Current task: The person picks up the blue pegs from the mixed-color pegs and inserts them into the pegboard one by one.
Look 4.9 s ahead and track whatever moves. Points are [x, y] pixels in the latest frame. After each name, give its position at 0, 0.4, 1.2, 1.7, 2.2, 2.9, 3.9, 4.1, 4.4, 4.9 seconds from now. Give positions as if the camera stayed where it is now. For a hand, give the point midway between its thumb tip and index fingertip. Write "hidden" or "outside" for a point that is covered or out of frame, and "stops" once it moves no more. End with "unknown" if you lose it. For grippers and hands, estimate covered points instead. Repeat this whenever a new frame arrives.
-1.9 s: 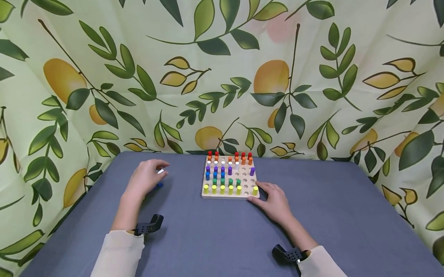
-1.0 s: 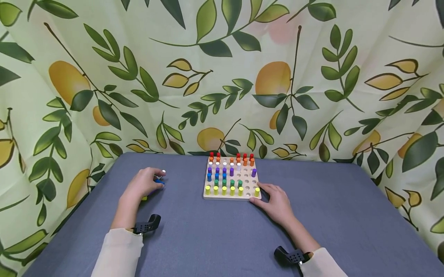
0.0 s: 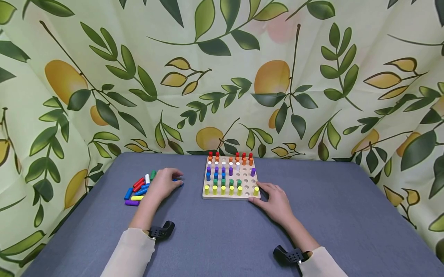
blue cylindrical peg: [179, 182] [183, 182] [186, 183] [191, 179] [197, 172] [228, 159] [231, 168] [231, 169] [232, 171] [232, 173]
left hand: [183, 179] [184, 182] [189, 184] [193, 180] [200, 173] [230, 162] [235, 167] [235, 168] [235, 171] [236, 174]

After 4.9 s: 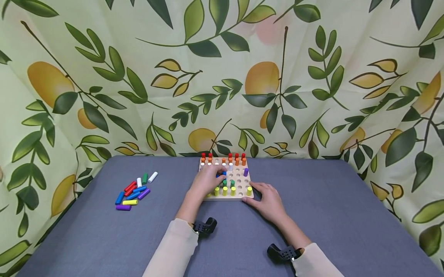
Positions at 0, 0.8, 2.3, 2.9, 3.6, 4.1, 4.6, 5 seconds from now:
blue cylindrical peg: [140, 189] [140, 189] [140, 189] [140, 189] [142, 189] [146, 188] [147, 186] [153, 179]
left hand: [229, 175] [229, 178] [163, 181] [142, 187] [144, 191] [146, 190] [148, 186] [154, 179]

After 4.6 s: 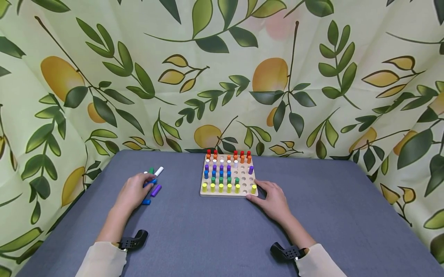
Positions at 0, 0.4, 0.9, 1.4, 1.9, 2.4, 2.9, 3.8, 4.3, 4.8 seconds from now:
blue cylindrical peg: [153, 181] [159, 174] [175, 170] [202, 163] [227, 158] [238, 159] [238, 166] [237, 171] stops
left hand: [154, 181] [159, 174] [178, 170] [206, 164] [231, 160] [241, 161] [242, 165] [242, 170] [241, 172] [242, 175]

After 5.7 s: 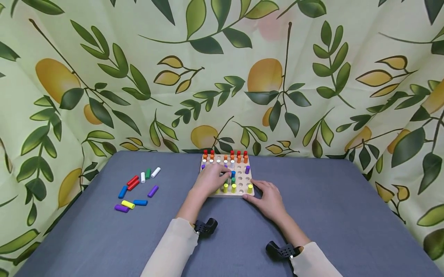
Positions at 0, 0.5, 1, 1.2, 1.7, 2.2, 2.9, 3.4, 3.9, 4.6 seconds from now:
blue cylindrical peg: [140, 202] [140, 202] [140, 202] [140, 202] [140, 202] [142, 200] [148, 194] [169, 180] [196, 167] [230, 162]
left hand: [233, 174] [200, 176] [154, 185] [141, 190] [139, 199] [145, 203] [150, 196] [171, 182] [200, 168] [234, 162]

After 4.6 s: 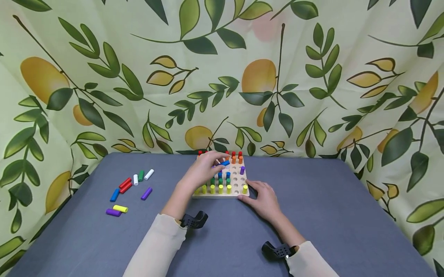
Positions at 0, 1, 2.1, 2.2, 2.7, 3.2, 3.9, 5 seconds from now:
blue cylindrical peg: [225, 163] [237, 162] [236, 173] stops
left hand: [229, 163] [242, 165] [241, 173] [241, 173] [240, 174] [240, 176] [207, 180] [117, 184]

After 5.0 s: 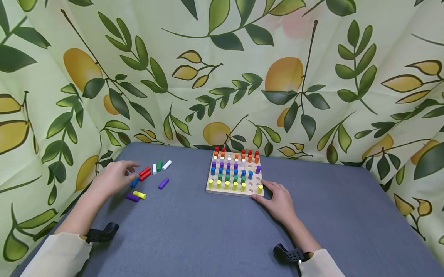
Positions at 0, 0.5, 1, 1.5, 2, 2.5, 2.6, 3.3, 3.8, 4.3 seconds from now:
blue cylindrical peg: [135, 182] [135, 179] [136, 177] [144, 165] [174, 159] [214, 159] [222, 160] [253, 165] [260, 167] [261, 172]
left hand: [138, 172] [136, 177] [136, 179] [145, 169] [175, 161] [217, 162] [225, 163] [256, 168] [263, 169] [264, 172]

